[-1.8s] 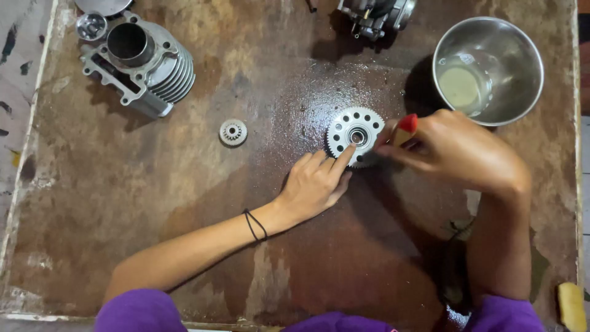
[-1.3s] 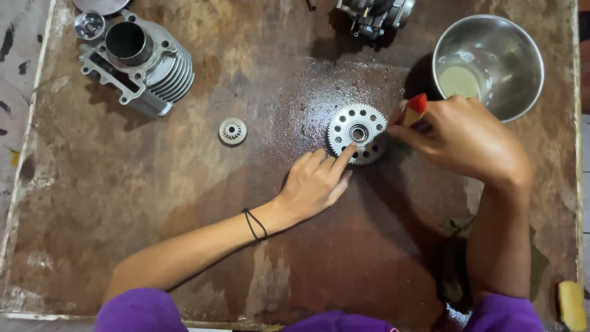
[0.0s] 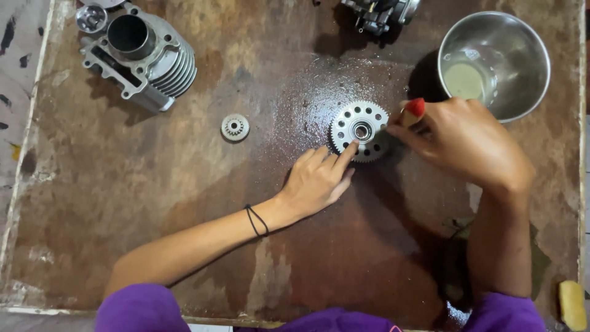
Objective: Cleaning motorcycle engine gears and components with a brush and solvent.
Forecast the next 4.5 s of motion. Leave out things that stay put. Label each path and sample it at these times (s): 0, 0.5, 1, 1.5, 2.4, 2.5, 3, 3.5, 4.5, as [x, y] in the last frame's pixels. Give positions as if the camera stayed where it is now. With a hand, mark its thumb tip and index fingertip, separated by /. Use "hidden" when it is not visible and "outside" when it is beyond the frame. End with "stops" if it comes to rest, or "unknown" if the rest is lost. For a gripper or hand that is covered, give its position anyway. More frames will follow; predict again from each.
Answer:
wooden paintbrush with red tip: [402, 121] [391, 132] [368, 122] [362, 122] [374, 131] [388, 118] [397, 136] [398, 134] [413, 121]
left hand: [350, 174]/[356, 142] [349, 172]/[355, 134] [354, 183]/[360, 162] [354, 183]/[359, 161] [357, 197]/[353, 188] [359, 195]/[348, 192] [359, 197]/[354, 188] [359, 196]/[351, 191] [359, 195]/[348, 191]
right hand: [393, 130]/[409, 124] [381, 147]/[396, 137] [360, 137]/[361, 117] [353, 132]/[364, 117] [365, 147]/[358, 132] [381, 132]/[373, 118] [393, 156]/[374, 144] [392, 153]/[374, 143] [408, 141]/[392, 133]

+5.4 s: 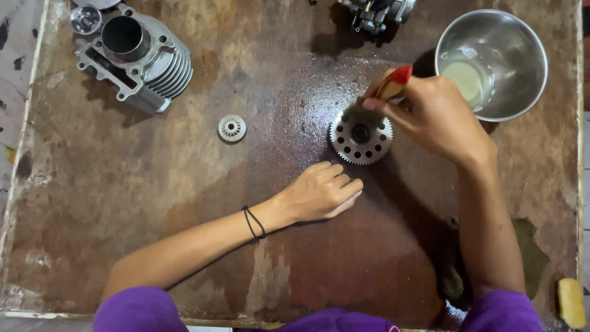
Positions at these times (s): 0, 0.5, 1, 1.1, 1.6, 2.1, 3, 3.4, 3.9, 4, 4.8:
wooden paintbrush with red tip: [381, 94] [400, 96] [426, 114] [426, 122] [424, 112] [422, 122] [420, 125] [424, 115] [425, 114] [424, 105] [424, 108]
left hand: [357, 194]/[347, 190] [357, 194]/[347, 191] [354, 184]/[348, 178] [354, 183]/[345, 180] [354, 179]/[342, 179] [353, 179]/[342, 179] [351, 175]/[341, 173] [350, 174]/[341, 168] [353, 177]/[345, 170] stops
right hand: [370, 105]/[373, 94] [388, 107]/[390, 101] [412, 129]/[416, 121] [412, 141]/[413, 132] [418, 126]/[417, 117] [407, 136]/[414, 131] [403, 143]/[411, 139] [417, 128]/[416, 118] [423, 127]/[420, 122] [413, 113]/[418, 107] [414, 117]/[417, 114]

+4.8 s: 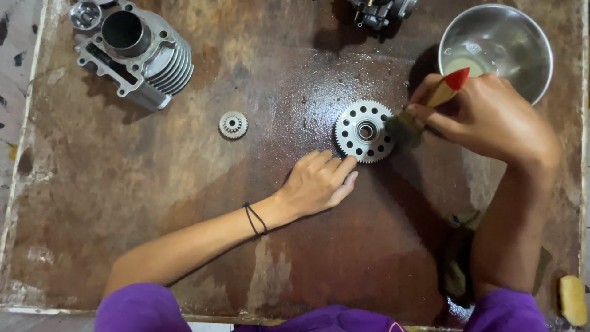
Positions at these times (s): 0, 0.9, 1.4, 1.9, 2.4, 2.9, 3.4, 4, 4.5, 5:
wooden paintbrush with red tip: [427, 104] [411, 117] [408, 120] [418, 107] [371, 108] [380, 94] [366, 112] [379, 104] [373, 111] [373, 119]
right hand: [416, 113]/[420, 110] [399, 134]/[397, 124] [410, 135]/[395, 123] [413, 122]/[409, 115] [361, 118]/[360, 104] [370, 100]/[374, 93] [354, 122]/[355, 110] [369, 112]/[371, 101] [361, 120]/[366, 112] [362, 134]/[362, 123]

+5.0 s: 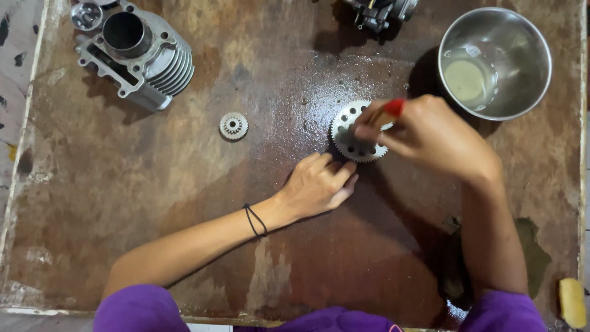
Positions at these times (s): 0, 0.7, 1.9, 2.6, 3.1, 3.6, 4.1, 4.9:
wooden paintbrush with red tip: [373, 121] [394, 135] [407, 121] [380, 113] [389, 95] [366, 105] stops
left hand: [352, 180]/[349, 168] [353, 179]/[345, 173] [353, 178]/[343, 175] [353, 179]/[348, 172] [354, 178]/[345, 175] stops
right hand: [362, 136]/[362, 125] [388, 152]/[381, 144] [400, 136]/[392, 128] [372, 124]/[374, 111] [373, 98]/[381, 92] [355, 113]/[356, 102] [357, 110]/[360, 102] [359, 113]/[362, 104]

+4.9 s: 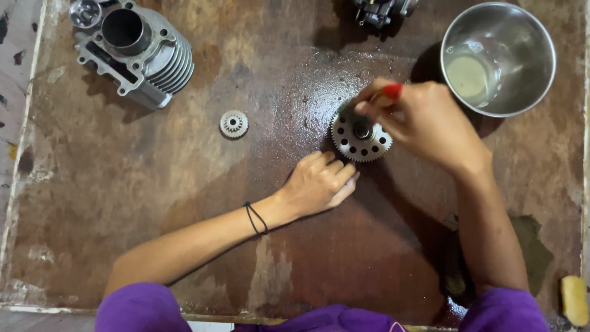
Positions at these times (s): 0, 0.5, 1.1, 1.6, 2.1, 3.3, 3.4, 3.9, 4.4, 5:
wooden paintbrush with red tip: [371, 101] [378, 100] [376, 113] [381, 103] [526, 35] hidden hidden hidden [547, 46] [551, 47]
left hand: [354, 177]/[344, 176] [354, 176]/[344, 174] [354, 178]/[350, 170] [354, 178]/[347, 174] [355, 176]/[345, 175] [354, 176]/[345, 173] [354, 178]/[344, 177] [354, 179]/[349, 174] [346, 185]/[329, 183] [241, 98]/[237, 84]
right hand: [360, 110]/[364, 101] [367, 106]/[369, 100] [365, 125]/[370, 120] [366, 112]/[372, 108] [545, 26]/[539, 12] unknown

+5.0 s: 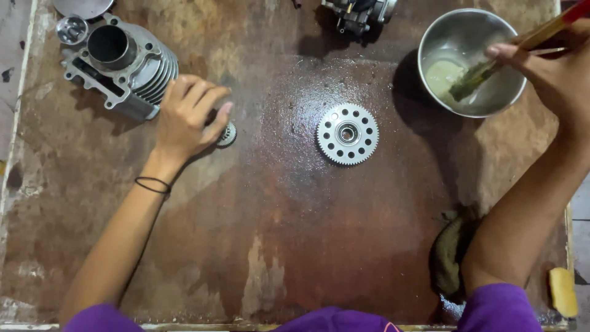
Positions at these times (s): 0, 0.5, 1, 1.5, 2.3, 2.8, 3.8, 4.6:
wooden paintbrush with red tip: [521, 47] [455, 63] [366, 99] [353, 116] [366, 97] [365, 114] [383, 106] [409, 98]
left hand: [228, 106]/[223, 92] [232, 111]/[226, 104] [232, 112]/[222, 111] stops
right hand: [497, 56]/[506, 49] [427, 73]/[427, 55] [354, 114]/[355, 106] [343, 127]/[343, 118] [354, 111]/[355, 104] [360, 123]/[357, 115] [377, 123]/[372, 115] [398, 112]/[395, 106]

